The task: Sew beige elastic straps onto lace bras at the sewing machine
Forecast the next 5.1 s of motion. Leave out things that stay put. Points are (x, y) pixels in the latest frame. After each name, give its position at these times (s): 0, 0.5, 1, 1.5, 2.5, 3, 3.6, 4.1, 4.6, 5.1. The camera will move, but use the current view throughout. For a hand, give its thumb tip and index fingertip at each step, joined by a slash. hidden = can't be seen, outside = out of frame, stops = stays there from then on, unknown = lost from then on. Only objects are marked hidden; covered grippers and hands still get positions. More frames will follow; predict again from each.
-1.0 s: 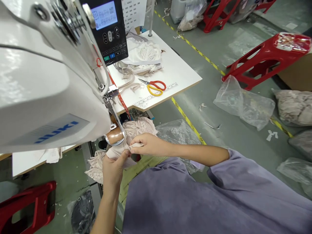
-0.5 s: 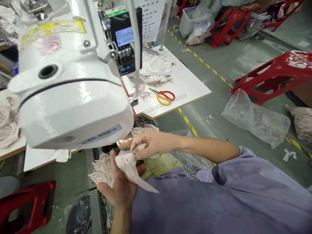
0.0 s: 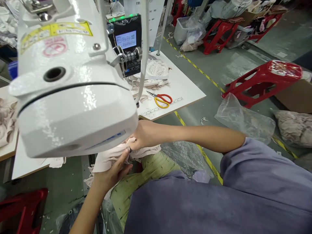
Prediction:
beige lace bra: (128, 152) (132, 149) (134, 148) (133, 149) (141, 145) (142, 145) (140, 144) (140, 145) (146, 145) (146, 143)
left hand: (126, 164)/(127, 151) (128, 160)/(127, 144) (131, 159)/(127, 144) (127, 163)/(127, 147) (133, 154)/(122, 142) (133, 154)/(120, 141) (131, 154)/(119, 143) (132, 155)/(115, 143) (161, 178)/(140, 157) (140, 163)/(140, 170)
right hand: (133, 144)/(137, 145) (132, 141)/(129, 141) (132, 138)/(130, 142) (136, 140)/(129, 144) (121, 125)/(119, 122) (121, 126)/(117, 121) (120, 126)/(115, 119) (121, 125)/(118, 117) (149, 152)/(149, 157) (144, 163)/(148, 167)

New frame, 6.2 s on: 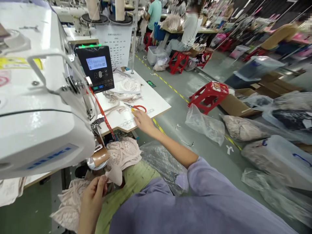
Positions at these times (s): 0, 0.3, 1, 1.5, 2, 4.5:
red and yellow scissors: (136, 109) (137, 113) (128, 176) (129, 180) (126, 180) (134, 108)
beige lace bra: (122, 156) (119, 158) (117, 159) (116, 161) (116, 160) (111, 162)
left hand: (105, 176)/(105, 189) (104, 175)/(108, 181) (103, 179)/(108, 185) (98, 180)/(102, 187) (98, 180)/(102, 188) (102, 177)/(95, 160)
right hand: (134, 120)/(131, 115) (137, 116)/(139, 113) (129, 182)/(124, 174) (132, 189)/(124, 175) (123, 187)/(118, 177) (96, 140)/(95, 141)

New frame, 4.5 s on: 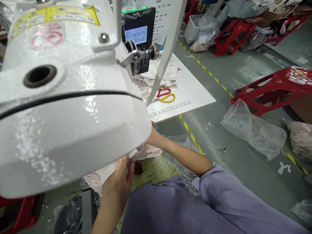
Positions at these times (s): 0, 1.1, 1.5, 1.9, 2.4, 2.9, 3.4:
beige lace bra: (140, 153) (152, 151) (143, 149) (141, 148) (140, 148) (141, 149) (152, 146)
left hand: (129, 164)/(124, 147) (128, 164)/(122, 148) (127, 164)/(122, 147) (125, 164)/(120, 150) (128, 162)/(124, 148) (131, 162)/(111, 146) (156, 186)/(139, 164)

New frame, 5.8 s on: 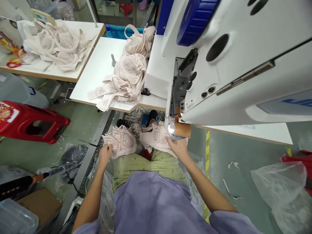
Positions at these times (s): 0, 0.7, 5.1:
beige lace bra: (174, 145) (221, 180) (175, 146)
left hand: (112, 143)/(110, 145) (184, 149)/(180, 153) unknown

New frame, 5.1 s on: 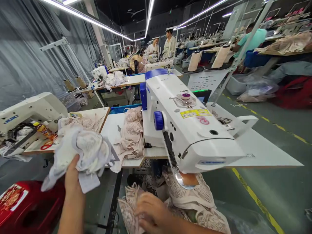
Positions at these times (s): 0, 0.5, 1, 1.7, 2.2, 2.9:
beige lace bra: (190, 198) (190, 198) (170, 184) outside outside outside
beige elastic strap: hidden hidden hidden hidden (226, 120) (240, 145)

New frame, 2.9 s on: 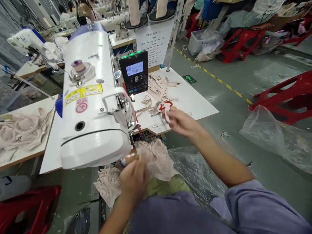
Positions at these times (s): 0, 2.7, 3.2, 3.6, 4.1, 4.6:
beige lace bra: hidden (131, 154) (133, 155) (136, 153) (146, 154) (147, 159)
beige elastic strap: (167, 116) hidden hidden hidden (135, 151) (128, 151)
left hand: (146, 164)/(148, 153) (129, 159)/(130, 155) (129, 160)/(131, 155) (128, 161)/(129, 155) (130, 161)/(131, 156) (123, 164)/(124, 160)
right hand: (164, 111)/(164, 115) (131, 140)/(132, 140) unknown

